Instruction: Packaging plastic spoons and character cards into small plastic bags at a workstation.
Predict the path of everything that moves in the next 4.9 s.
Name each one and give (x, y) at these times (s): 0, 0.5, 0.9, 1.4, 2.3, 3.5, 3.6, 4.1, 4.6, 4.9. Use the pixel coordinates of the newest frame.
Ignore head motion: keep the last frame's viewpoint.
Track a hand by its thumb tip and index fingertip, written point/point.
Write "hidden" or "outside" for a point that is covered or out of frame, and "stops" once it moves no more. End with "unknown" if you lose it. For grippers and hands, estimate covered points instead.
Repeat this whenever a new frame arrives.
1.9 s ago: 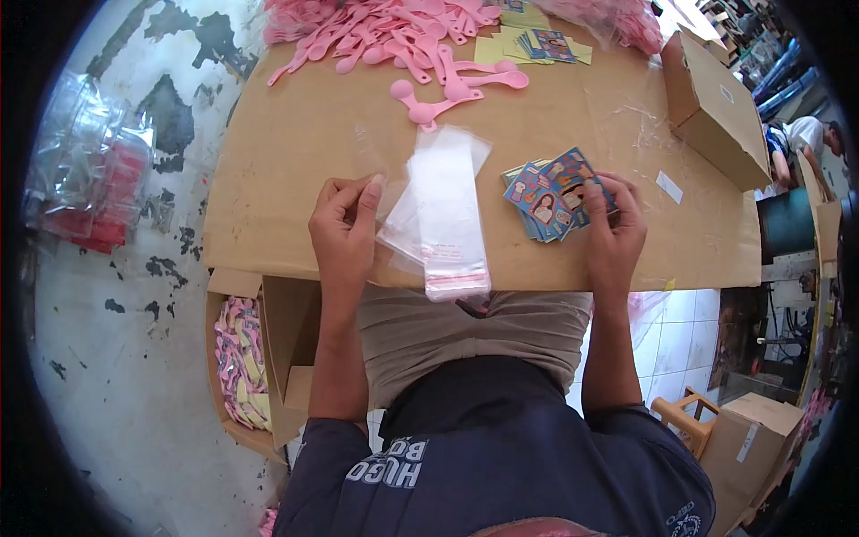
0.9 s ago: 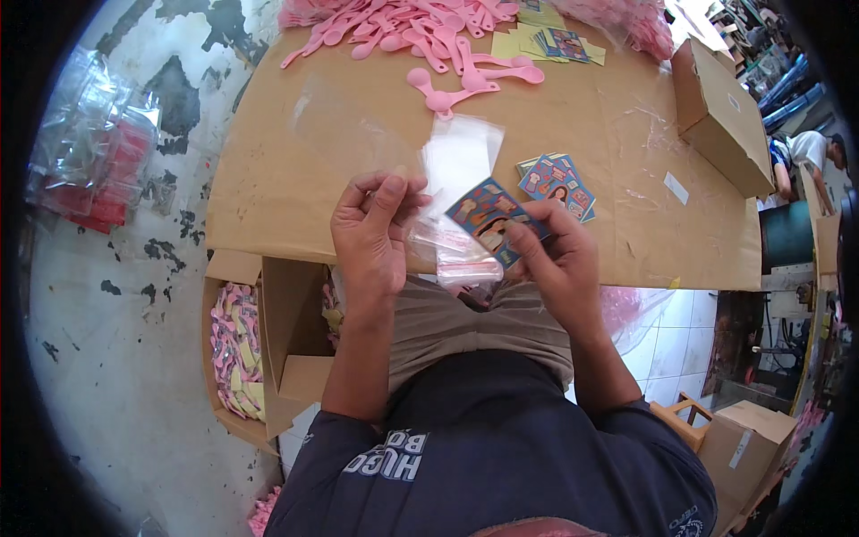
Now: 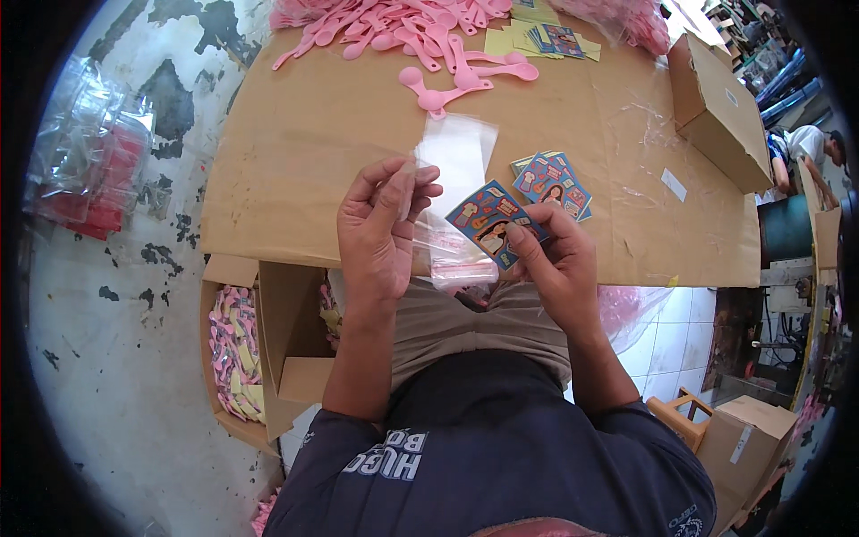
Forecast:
blue character card: (493, 223) (523, 195) (501, 193) (476, 201) (455, 216) (357, 202) stops
clear plastic bag: (369, 168) (357, 171) (388, 174) (444, 202) (458, 220) (364, 206) stops
bunch of pink plastic spoons: (464, 79) (464, 79) (464, 79) (464, 79) (464, 79) (464, 79) (464, 79) (464, 82) (537, 86) (525, 82)
left hand: (399, 173)/(403, 159) (401, 177)/(412, 172) (428, 180)/(438, 173) (456, 191)/(465, 184) (399, 171)/(408, 115) (328, 175)/(346, 159) (331, 174)/(350, 157) (340, 172)/(359, 158) stops
right hand: (514, 227)/(512, 220) (540, 206)/(541, 197) (521, 211)/(521, 202) (513, 217)/(516, 204) (470, 229)/(478, 225) (437, 100)/(436, 59) (423, 76)/(422, 36) (434, 63)/(425, 49) (542, 82)/(524, 73) (551, 100)/(542, 87)

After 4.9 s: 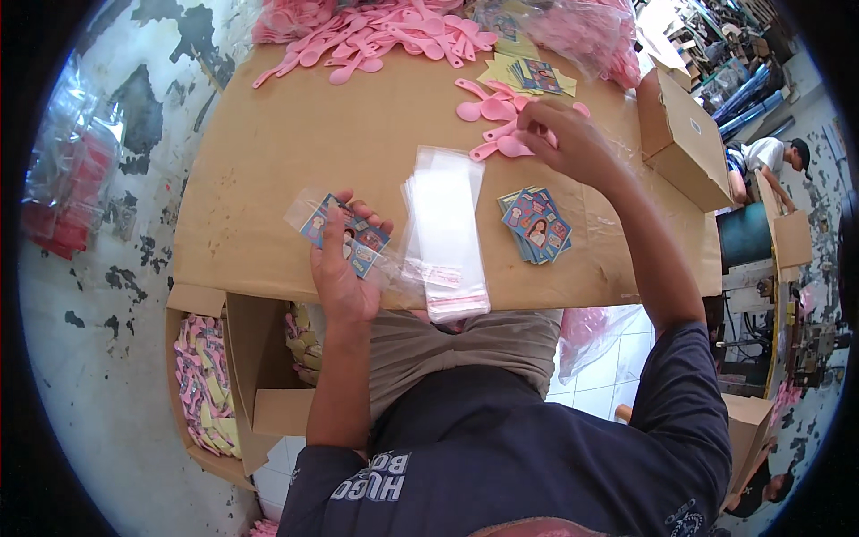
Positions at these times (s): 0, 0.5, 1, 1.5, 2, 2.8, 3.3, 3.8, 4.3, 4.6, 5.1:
blue character card: (345, 236) (328, 242) (395, 244) (472, 240) (501, 242) (495, 261) (475, 268) (498, 289) (484, 296) (472, 300) (491, 303)
clear plastic bag: (353, 240) (340, 248) (409, 254) (483, 253) (503, 251) (506, 273) (474, 258) (507, 272) (496, 273) (480, 278) (498, 284)
pink plastic spoon: hidden (547, 144) (468, 287) (497, 276) (494, 226) (500, 251) hidden hidden hidden hidden hidden
left hand: (329, 207)/(348, 190) (295, 216)/(311, 193) (341, 222)/(372, 177) (429, 211)/(455, 174) (469, 208)/(493, 186) (432, 201)/(476, 185) (475, 244)/(467, 199) (497, 268)/(482, 198) (491, 283)/(485, 215) (487, 280)/(473, 211) (487, 288)/(487, 218)
right hand: (535, 137)/(528, 123) (564, 169)/(557, 148) (494, 315)/(480, 292) (522, 305)/(507, 287) (506, 278)/(529, 239) (516, 275)/(507, 245) (496, 253)/(515, 194) (520, 219)/(526, 196) (541, 194)/(548, 180) (541, 209)/(546, 188) (520, 222)/(525, 209)

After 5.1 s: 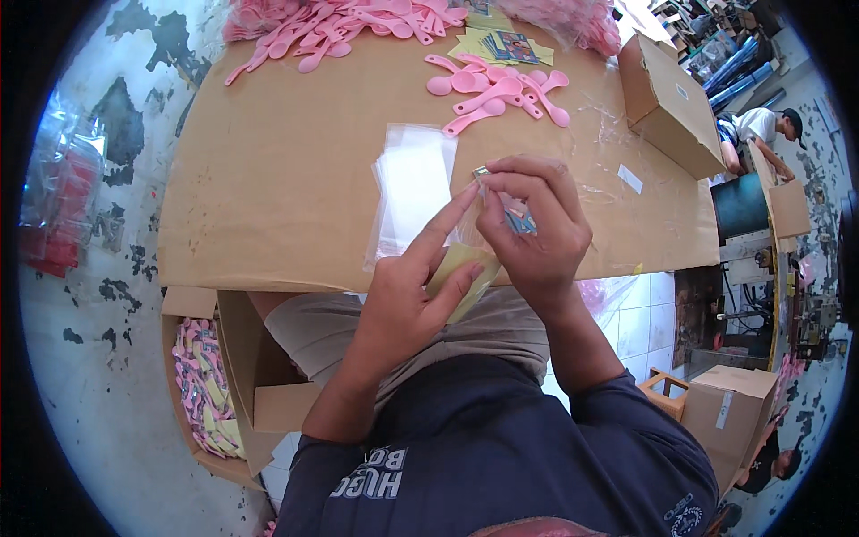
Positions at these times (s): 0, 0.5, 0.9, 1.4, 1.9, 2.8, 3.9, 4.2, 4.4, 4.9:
blue character card: (463, 279) (436, 257) (441, 255) (464, 258) (464, 263) (269, 189) (241, 190) stops
clear plastic bag: (467, 258) (437, 252) (441, 252) (465, 256) (464, 260) (267, 188) (240, 191) stops
pink plastic spoon: hidden hidden hidden (469, 300) (466, 301) (259, 192) (235, 194) stops
blue character card: (517, 205) (517, 205) (517, 205) (517, 205) (517, 205) (517, 205) (533, 184) (518, 177) (444, 194) (434, 198)
clear plastic bag: hidden hidden hidden hidden hidden hidden (389, 200) (375, 175) (376, 179) (308, 204)
left hand: (463, 265)/(457, 191) (440, 229)/(441, 207) (446, 234)/(444, 210) (431, 226)/(438, 208) (427, 249)/(433, 237) (275, 208)/(268, 183) (378, 198)/(375, 199) (376, 200)/(369, 207) (378, 200)/(371, 208) (310, 197)/(304, 185)
right hand: (491, 192)/(494, 177) (602, 179)/(601, 181) (484, 224)/(471, 210) (493, 217)/(480, 211) (491, 231)/(484, 225) (532, 191)/(552, 176) (553, 187)/(558, 194) (542, 181)/(543, 183) (475, 194)/(480, 199) (467, 211)/(476, 205)

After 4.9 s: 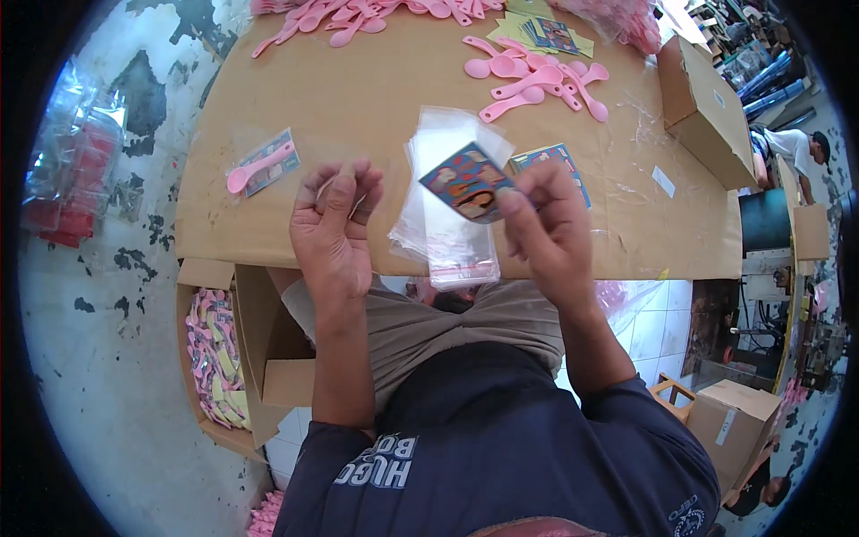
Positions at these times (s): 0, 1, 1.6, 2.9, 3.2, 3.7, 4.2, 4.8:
blue character card: (470, 184) (509, 197) (482, 197) (518, 205) (495, 232) (506, 214) (471, 212) (440, 233)
clear plastic bag: (336, 181) (353, 167) (360, 160) (421, 183) (431, 192) (446, 193) (437, 193) (460, 248)
left hand: (338, 174)/(331, 162) (368, 171)/(369, 165) (379, 169)/(390, 141) (422, 180)/(443, 152) (441, 189)/(460, 163) (446, 189)/(467, 165) (490, 217)/(478, 162) (446, 206)/(430, 132)
right hand: (503, 200)/(511, 195) (533, 206)/(531, 194) (513, 204)/(512, 192) (539, 216)/(533, 205) (518, 234)/(512, 223) (532, 225)/(532, 215) (506, 218)/(501, 200) (473, 239)/(492, 242)

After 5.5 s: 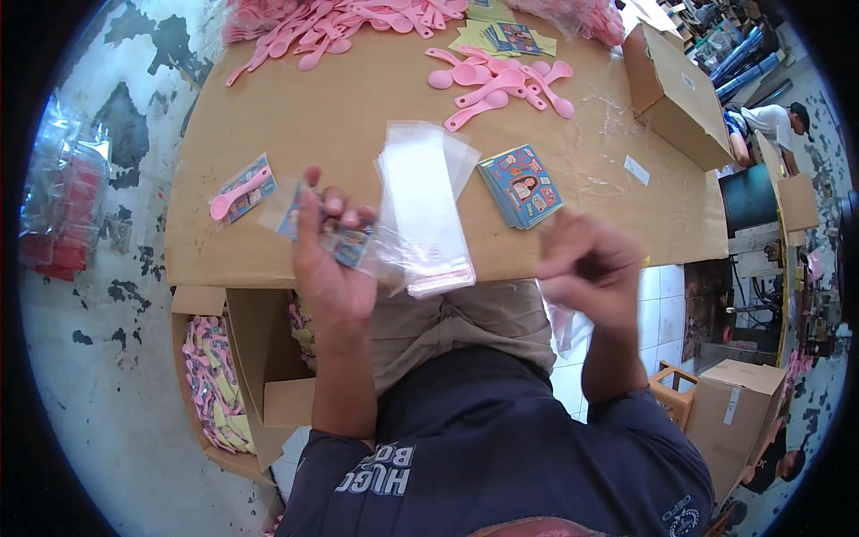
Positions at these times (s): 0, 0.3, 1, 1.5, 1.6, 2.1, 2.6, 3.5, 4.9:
blue character card: (329, 231) (314, 238) outside outside outside outside (445, 368) (391, 211) (497, 235)
clear plastic bag: (344, 238) (328, 244) outside outside outside (388, 479) (409, 364) (404, 218) (494, 216)
pink plastic spoon: (556, 101) (556, 101) (532, 90) (579, 118) (586, 123) (601, 164) (610, 179) (422, 221) (498, 191)
left hand: (304, 194)/(319, 166) (282, 208)/(299, 174) outside (295, 531)/outside (301, 532)/outside (319, 514)/outside (316, 423)/(509, 369) (315, 206)/(374, 142) (474, 213)/(482, 165)
right hand: (542, 279)/(549, 265) (616, 117)/(623, 107) (531, 75)/(521, 54) (572, 88)/(567, 60) (584, 92)/(580, 63) (621, 128)/(625, 94) (669, 162)/(681, 140) (497, 246)/(497, 232) (510, 220)/(519, 172)

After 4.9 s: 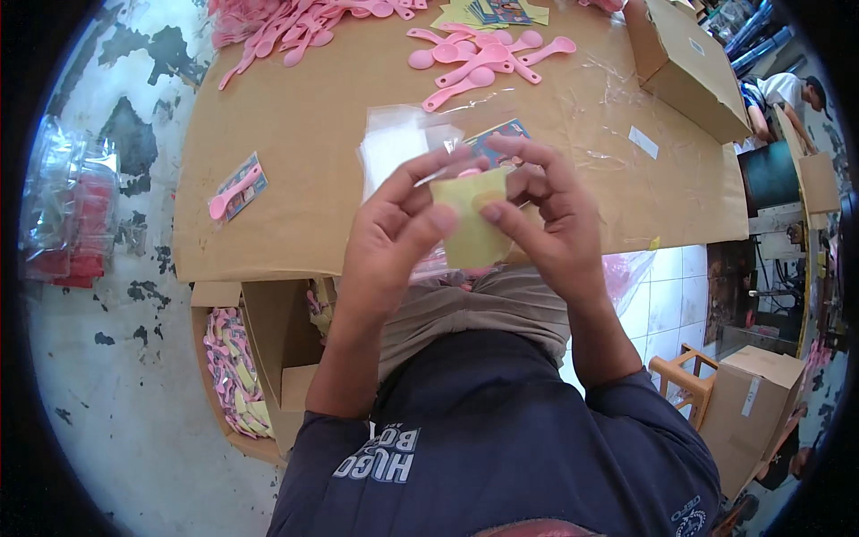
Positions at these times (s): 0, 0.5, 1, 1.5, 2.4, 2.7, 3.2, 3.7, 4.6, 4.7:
blue character card: (474, 219) (466, 247) (479, 254) (474, 257) (476, 254) (463, 238) (478, 234) (501, 249) (355, 188) (281, 177)
clear plastic bag: (470, 199) (468, 221) (483, 230) (486, 228) (485, 230) (467, 234) (478, 233) (503, 245) (357, 186) (283, 173)
pink plastic spoon: (471, 172) hidden hidden hidden hidden hidden (477, 270) (502, 287) (341, 183) (278, 181)
left hand: (440, 198)/(457, 145) (471, 210)/(450, 150) (485, 224)/(472, 152) (482, 228)/(465, 160) (488, 234)/(472, 173) (461, 212)/(467, 188) (462, 209)/(468, 183) (461, 218)/(466, 197) (366, 207)/(346, 164) (293, 191)/(270, 154)
right hand: (490, 203)/(498, 150) (502, 176)/(505, 145) (501, 164)/(502, 146) (560, 151)/(569, 129) (579, 134)/(590, 124) (632, 158)/(635, 152) (507, 201)/(500, 187) (533, 208)/(522, 201) (487, 204)/(495, 174) (511, 179)/(521, 160)

